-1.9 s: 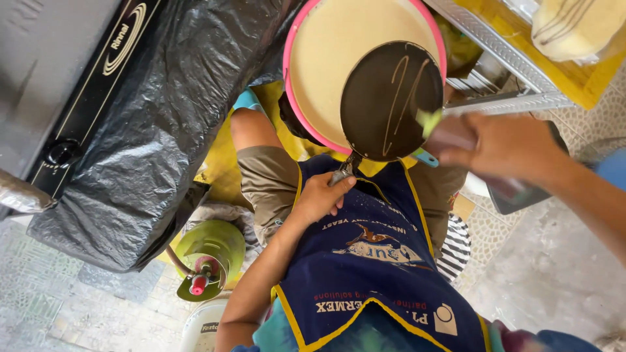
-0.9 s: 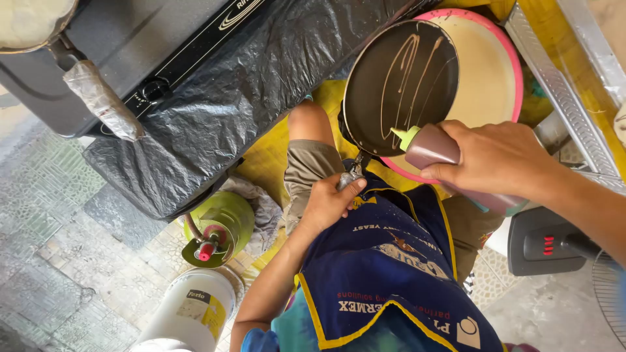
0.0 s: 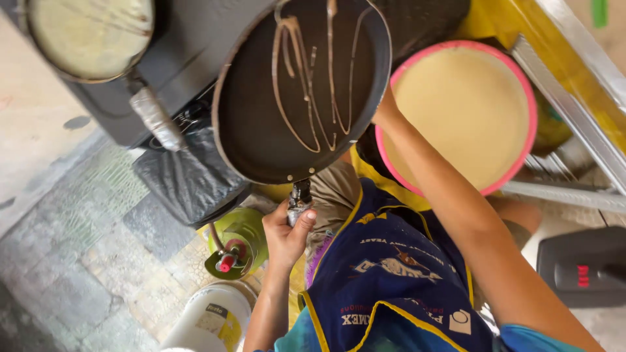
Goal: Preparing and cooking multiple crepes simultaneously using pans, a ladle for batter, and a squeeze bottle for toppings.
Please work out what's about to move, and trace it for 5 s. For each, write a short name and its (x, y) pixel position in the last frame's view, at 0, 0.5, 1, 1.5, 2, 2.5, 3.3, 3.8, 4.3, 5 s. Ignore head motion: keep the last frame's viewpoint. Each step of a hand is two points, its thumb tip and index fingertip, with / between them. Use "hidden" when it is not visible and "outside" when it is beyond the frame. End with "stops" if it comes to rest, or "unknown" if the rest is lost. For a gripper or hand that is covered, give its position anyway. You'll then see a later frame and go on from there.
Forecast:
black crepe pan with wrapped handle: (301, 88) (438, 98) (427, 107) (418, 103) (449, 99) (465, 100) (449, 79) (485, 136) (497, 131) (505, 133)
squeeze bottle of chocolate sauce with green cap: (366, 92) (326, 50) stops
ladle with green handle: (480, 214) (480, 214) (461, 194) (467, 185) (558, 167) (523, 153) (522, 128) (520, 149) (555, 162) (549, 153)
left hand: (315, 212)/(309, 217) (387, 205)/(378, 213) (388, 200)/(380, 213) (386, 183)/(375, 199) (390, 161)/(369, 161) (417, 146)/(404, 162) (420, 162)/(418, 175) (443, 163)/(429, 179) (433, 184)/(418, 193) (438, 185)/(427, 198)
right hand: (354, 88)/(366, 64) (497, 240)/(498, 227) (471, 195)/(477, 186) (480, 196)/(481, 198) (607, 209)/(609, 203) (575, 203)/(584, 181) (572, 196)/(579, 169) (546, 205)/(562, 185) (578, 225)/(597, 207) (570, 211)/(591, 200)

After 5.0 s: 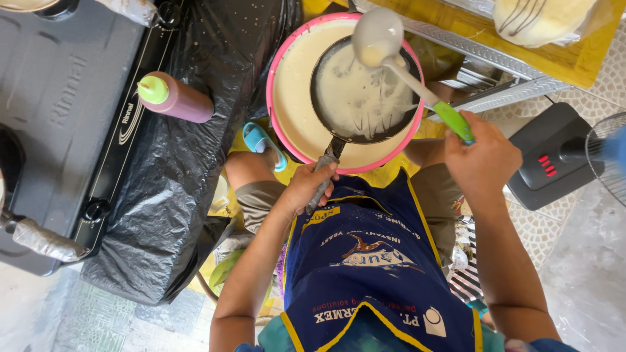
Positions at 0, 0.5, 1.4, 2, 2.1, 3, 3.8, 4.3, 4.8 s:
black crepe pan with wrapped handle: (366, 89) (344, 96) (356, 89) (302, 54) outside outside stops
black crepe pan with wrapped handle: (27, 5) (27, 5) (27, 5) outside outside outside outside (87, 47) (67, 203)
ladle with green handle: (417, 86) (410, 125) (395, 155) (409, 159) stops
left hand: (335, 164)/(336, 179) (284, 165)/(263, 167) (308, 160)/(291, 158) (304, 134)/(303, 151) (279, 102)/(284, 120) (136, 11)/(167, 11) (345, 129)/(351, 130) (295, 167)/(279, 137) (205, 249)/(206, 253)
right hand: (454, 130)/(464, 112) (444, 154)/(445, 135) (397, 166)/(398, 149) outside outside/(92, 5) (526, 48)/(501, 34) outside (277, 143)/(264, 167) (178, 120)/(179, 69)

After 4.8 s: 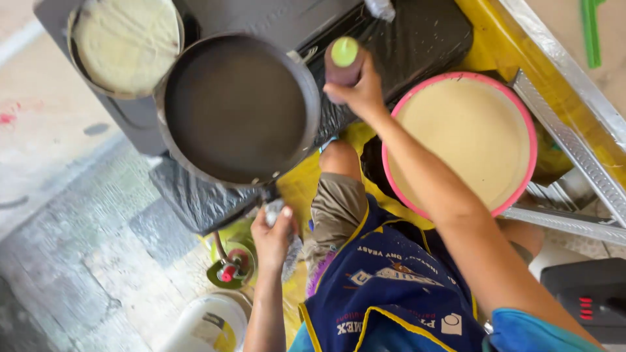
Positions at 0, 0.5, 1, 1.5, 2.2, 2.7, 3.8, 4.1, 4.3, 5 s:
black crepe pan with wrapped handle: (238, 110) (453, 167) (476, 177) (344, 132) (374, 121) (256, 115) (471, 155) (451, 145) (436, 143) (454, 128)
squeeze bottle of chocolate sauce with green cap: (343, 70) (505, 200) (547, 258) (452, 107) (444, 164) (351, 73) (338, 77) stops
ladle with green handle: (483, 232) (483, 232) (483, 232) (483, 232) (483, 232) (483, 232) (483, 232) (479, 225) (477, 211) (544, 207)
left hand: (290, 211)/(286, 215) (403, 224)/(388, 231) (419, 231)/(405, 237) (331, 217)/(319, 232) (351, 204)/(341, 216) (280, 228)/(282, 234) (424, 221)/(410, 231) (407, 215)/(392, 222) (396, 210)/(371, 197) (402, 177)/(378, 174)
right hand: (330, 90)/(359, 50) (477, 212)/(503, 172) (515, 247)/(539, 227) (444, 115)/(450, 76) (412, 166)/(422, 133) (336, 92)/(361, 52) (523, 329)/(524, 337) (482, 231)/(494, 224) (489, 222)/(488, 225) (587, 252)/(591, 231)

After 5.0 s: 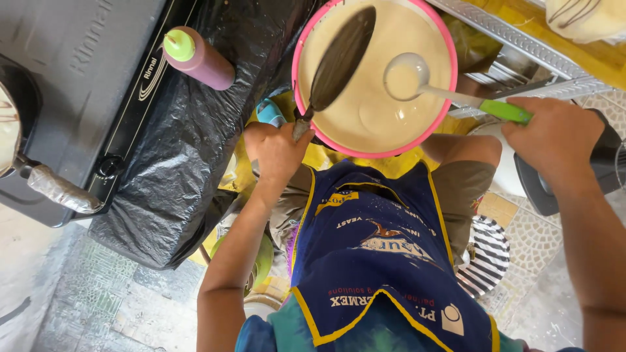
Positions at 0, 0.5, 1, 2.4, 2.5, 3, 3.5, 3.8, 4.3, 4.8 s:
black crepe pan with wrapped handle: (342, 59) (327, 44) (333, 48) (396, 72) (395, 74) (352, 75) (373, 80) (384, 75) (375, 59) (343, 73)
black crepe pan with wrapped handle: (7, 129) (7, 129) (7, 129) (7, 129) (7, 129) (7, 129) (7, 129) (7, 129) (7, 129) outside
ladle with green handle: (458, 98) (411, 62) (406, 65) (427, 80) (433, 71) (436, 92) (429, 131) (420, 141) (409, 151) hidden
left hand: (313, 131)/(291, 139) (312, 113)/(307, 132) (334, 139)/(339, 147) (372, 159)/(366, 168) (369, 158)/(363, 168) (337, 143)/(318, 153) (318, 136)/(301, 141) (319, 137)/(302, 135) (329, 148)/(316, 148) (273, 157)/(272, 158)
right hand: (511, 125)/(511, 102) (479, 104)/(469, 72) (486, 116)/(464, 86) (479, 131)/(485, 103) (476, 127)/(486, 100) (472, 132)/(481, 115) (454, 153)/(450, 140) (425, 153)/(432, 140) (369, 163)/(384, 133) (18, 184)/(48, 189)

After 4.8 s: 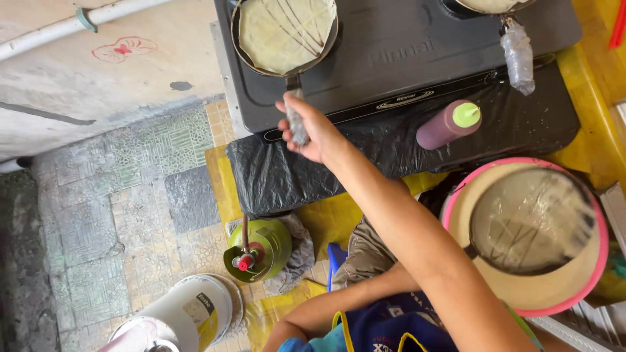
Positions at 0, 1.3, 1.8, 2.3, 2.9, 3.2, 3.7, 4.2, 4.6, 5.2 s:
black crepe pan with wrapped handle: (531, 220) hidden (280, 34) stops
black crepe pan with wrapped handle: (285, 29) outside outside (350, 119) (427, 170) (534, 266) (556, 276) (379, 130) (431, 155) (515, 227)
squeeze bottle of chocolate sauce with green cap: (448, 125) (448, 125) (448, 125) (448, 125) (567, 209) (602, 310) outside (506, 163) (485, 148) (456, 128)
ladle with green handle: hidden (525, 328) (525, 328) (525, 328) (525, 328) (525, 328) hidden hidden hidden (569, 313)
right hand: (287, 94)/(277, 105) outside outside (452, 186)/(465, 185) (544, 206)/(608, 183) (570, 321)/(604, 291) outside/(602, 343) (491, 175)/(529, 147) (484, 175)/(485, 178) (577, 338)/(577, 336)

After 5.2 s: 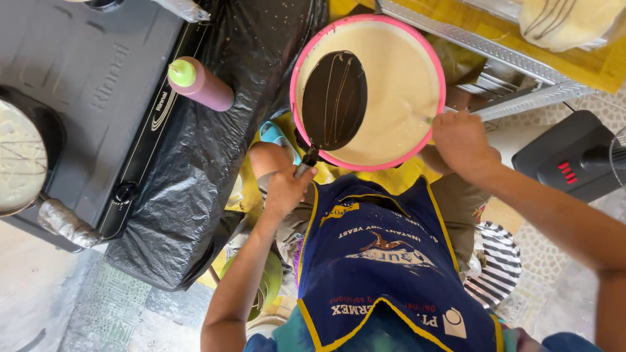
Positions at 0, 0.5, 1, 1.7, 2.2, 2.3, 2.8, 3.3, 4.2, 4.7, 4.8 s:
black crepe pan with wrapped handle: (181, 8) (181, 8) (181, 8) (181, 8) (181, 8) (181, 8) (181, 8) (181, 8) (181, 8) outside outside
black crepe pan with wrapped handle: (335, 101) (337, 84) (318, 70) (335, 42) (387, 109) (392, 105) (403, 89) (396, 99) (362, 74) outside outside
ladle with green handle: (426, 119) (452, 106) (401, 71) (395, 100) (414, 103) (422, 96) (445, 75) (427, 146) (398, 143) (378, 141) (378, 141)
left hand: (317, 170)/(305, 185) (312, 149)/(293, 158) (307, 130)/(308, 152) (340, 134)/(348, 149) (363, 154)/(355, 170) (364, 161)/(357, 175) (363, 165)/(360, 178) (325, 161)/(314, 167) (330, 153)/(317, 159) (290, 80)/(296, 100) (246, 30)/(258, 51)
right hand: (448, 129)/(448, 128) (509, 125)/(500, 105) (472, 114)/(456, 85) (476, 141)/(457, 117) (463, 143)/(462, 116) (467, 140)/(470, 115) (488, 131)/(497, 104) (457, 166)/(451, 149) (362, 136)/(366, 122) outside outside

